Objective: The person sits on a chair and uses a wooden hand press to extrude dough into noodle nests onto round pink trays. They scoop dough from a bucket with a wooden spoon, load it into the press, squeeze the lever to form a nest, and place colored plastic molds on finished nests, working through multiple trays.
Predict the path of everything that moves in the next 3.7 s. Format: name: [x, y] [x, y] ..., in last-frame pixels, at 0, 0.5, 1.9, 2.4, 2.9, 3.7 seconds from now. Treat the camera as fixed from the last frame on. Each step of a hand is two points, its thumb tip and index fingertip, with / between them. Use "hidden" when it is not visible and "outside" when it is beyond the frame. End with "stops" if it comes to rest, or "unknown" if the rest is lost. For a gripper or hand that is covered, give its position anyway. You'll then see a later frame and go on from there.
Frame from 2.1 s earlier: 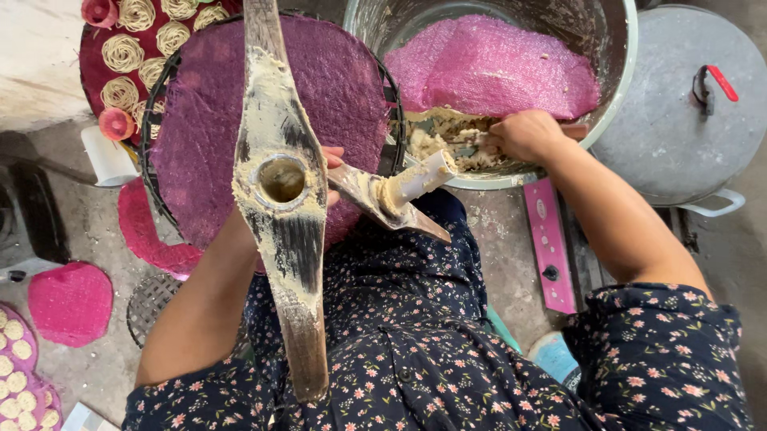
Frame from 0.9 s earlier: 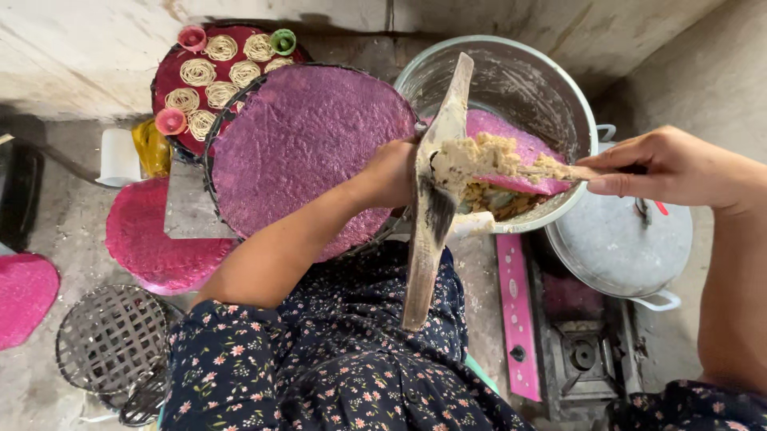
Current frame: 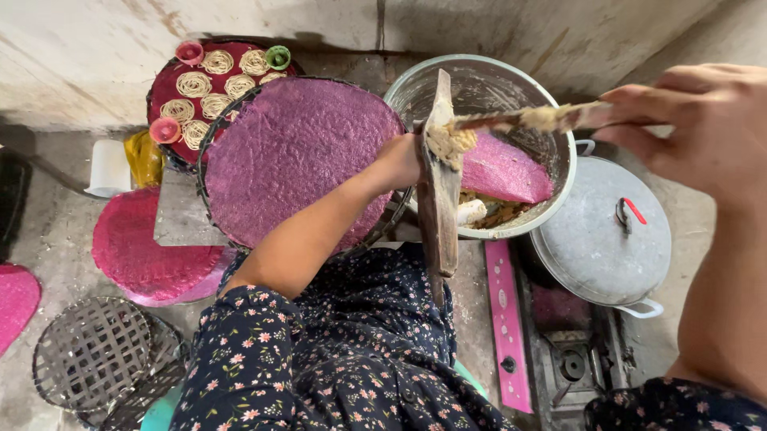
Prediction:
wooden press half with metal barrel: [441, 162] [438, 164] [454, 160] [453, 148] [454, 147] [249, 158]
wooden press plunger with white piston: [467, 213] [462, 215] [484, 206] [485, 198] [483, 203] [378, 256]
wooden spoon: [575, 116] [525, 144] [509, 131] [512, 167] [503, 164] [479, 212]
left hand: [436, 167]/[428, 160] [428, 166]/[422, 156] [446, 158]/[441, 151] [445, 147]/[440, 139] [447, 152]/[443, 142] [299, 189]/[298, 133]
right hand: [584, 133]/[589, 109] [532, 148]/[537, 127] [529, 165]/[536, 158] [515, 178]/[530, 167] [505, 177]/[521, 169] [450, 223]/[363, 252]

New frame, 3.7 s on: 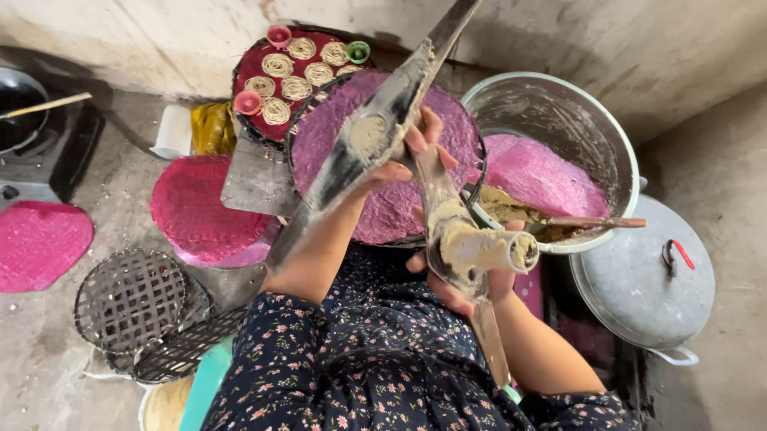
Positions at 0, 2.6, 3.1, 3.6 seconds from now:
wooden press half with metal barrel: [366, 134] [431, 181] [410, 172] [413, 193]
wooden press plunger with white piston: [461, 245] [474, 165] [466, 171] [471, 208]
right hand: [530, 228]/[441, 241] [516, 233]/[495, 227] [508, 243]/[495, 223] [520, 282]/[502, 250]

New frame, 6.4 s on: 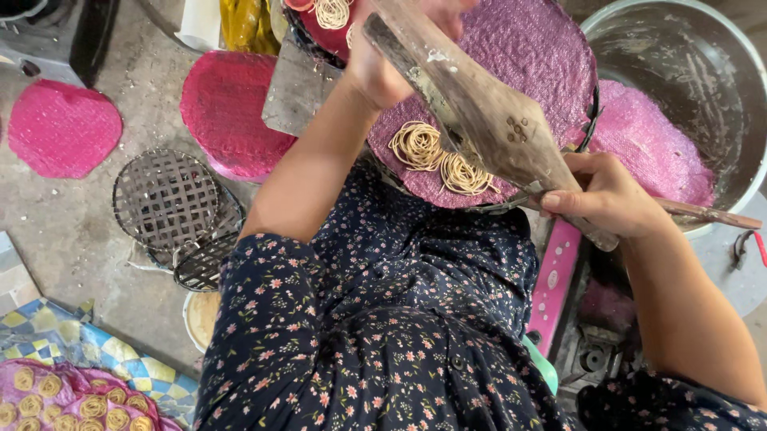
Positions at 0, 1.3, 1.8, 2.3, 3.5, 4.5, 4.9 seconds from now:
wooden press half with metal barrel: [429, 96] [418, 58] [403, 65] [364, 49] [489, 49] [531, 238] [516, 180]
wooden press plunger with white piston: [503, 126] [453, 34] [439, 42] [425, 50] [533, 32] [588, 224] [716, 247]
wooden spoon: [695, 212] [695, 212] [695, 212] [695, 212] [695, 212] [695, 212] [665, 208]
right hand: [549, 203]/[538, 181] [503, 83]/[492, 113] [499, 95]/[499, 96] [486, 107]/[485, 90] [557, 101]/[535, 110] [570, 237]/[599, 194] outside

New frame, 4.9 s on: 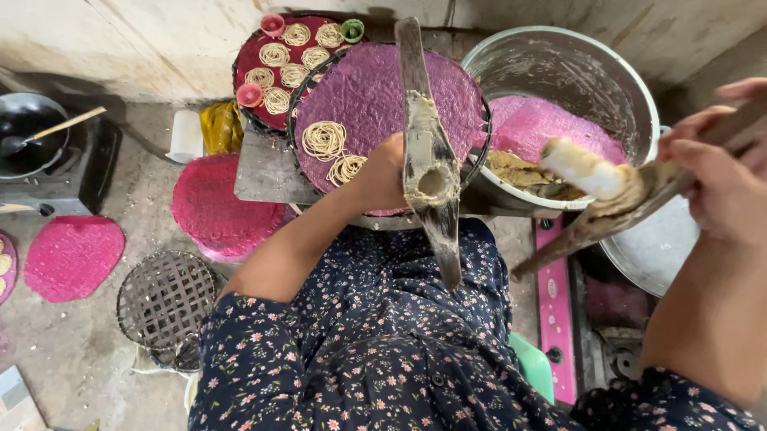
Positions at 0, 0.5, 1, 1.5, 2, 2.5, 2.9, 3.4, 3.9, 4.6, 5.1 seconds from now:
wooden press half with metal barrel: [431, 180] [394, 127] [421, 155] [441, 177] [448, 184] [448, 179] [455, 163] [489, 140] [538, 147] [518, 132] [516, 132]
wooden press plunger with white piston: [629, 195] [569, 132] [493, 191] [497, 198] [500, 200] [498, 201] [506, 192] [480, 217] [484, 207] [489, 203] [487, 202]
wooden spoon: [598, 179] [590, 189] [585, 195] [615, 188] [621, 163] [595, 187] [616, 209] [659, 180] [676, 117] [680, 98] [672, 86]
left hand: [445, 191]/[449, 160] [451, 143]/[453, 98] [449, 179]/[462, 150] [459, 206]/[473, 171] [466, 211]/[480, 180] [466, 204]/[477, 176] [474, 192]/[476, 158] [487, 163]/[489, 143] [535, 165]/[528, 138] [509, 147]/[509, 131] [511, 150]/[499, 130]
right hand: [686, 155]/[713, 125] [639, 172]/[655, 147] [564, 197]/[589, 197] [627, 185]/[634, 191] [638, 161]/[645, 171] [609, 189]/[615, 198] [631, 209]/[632, 211] [698, 191]/[700, 180] [690, 120]/[691, 93] [708, 108]/[741, 92] [714, 85]/[734, 70]

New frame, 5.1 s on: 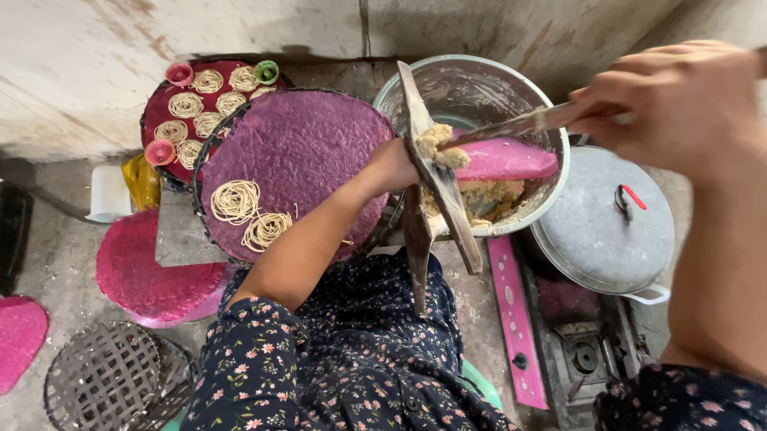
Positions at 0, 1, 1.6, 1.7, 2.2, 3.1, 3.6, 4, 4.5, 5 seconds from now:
wooden press half with metal barrel: [434, 162] [424, 158] [445, 165] [437, 159] [433, 144] [442, 160] [363, 130] [319, 112] [337, 88] [406, 156]
wooden press plunger with white piston: [418, 233] [416, 230] [422, 237] [418, 235] [432, 218] [430, 233] [435, 229] [425, 209] [444, 175] [475, 139]
wooden spoon: [551, 119] [582, 123] [546, 140] [545, 147] [511, 171] [495, 193] [533, 181] [488, 214] [511, 210] [499, 200]
left hand: [432, 180]/[419, 161] [424, 181]/[416, 163] [440, 190]/[429, 168] [430, 180]/[420, 163] [442, 164]/[432, 143] [442, 175]/[440, 159] [404, 158]/[413, 143] [351, 121]/[370, 103] [384, 109]/[388, 82] [425, 139]/[436, 119]
right hand: [583, 119]/[596, 105] [596, 133]/[617, 117] [508, 152]/[513, 153] [546, 147]/[553, 140] [530, 185]/[537, 178] [515, 211]/[525, 200] [545, 208]/[550, 205] [498, 225]/[508, 219] [524, 224]/[533, 221] [512, 219]/[515, 217]

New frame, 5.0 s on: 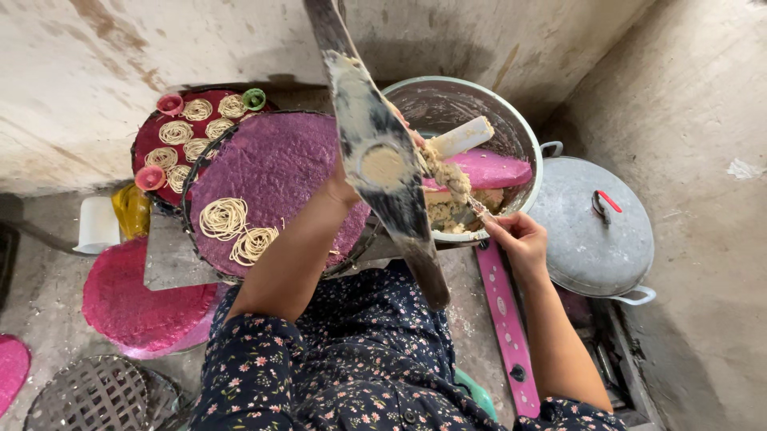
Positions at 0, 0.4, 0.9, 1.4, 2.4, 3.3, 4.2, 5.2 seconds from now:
wooden press half with metal barrel: [381, 165] [370, 167] [145, 176] [276, 231] [131, 364] [130, 410] [209, 338] [340, 238]
wooden press plunger with white piston: [443, 146] [403, 113] [359, 221] [369, 200] [13, 403] outside [127, 343] [389, 176]
wooden spoon: [477, 207] [483, 190] [501, 220] stops
round woven tray with purple liner: [285, 194] [285, 194] [285, 194] [285, 194] [329, 189] [330, 193] [300, 205] [217, 212]
left hand: [397, 148]/[407, 130] [377, 152]/[382, 128] [207, 168]/[213, 132] [294, 240]/[292, 196] [160, 349]/[132, 325] [181, 361]/[154, 333] [214, 321]/[190, 284] [256, 144]/[264, 82]
right hand: [491, 226]/[494, 224] [496, 211]/[501, 210] [462, 215]/[383, 218] [357, 246]/[395, 148] [417, 237]/[405, 248] [379, 252]/[362, 245] [382, 279]/[375, 291] [491, 228]/[403, 260]

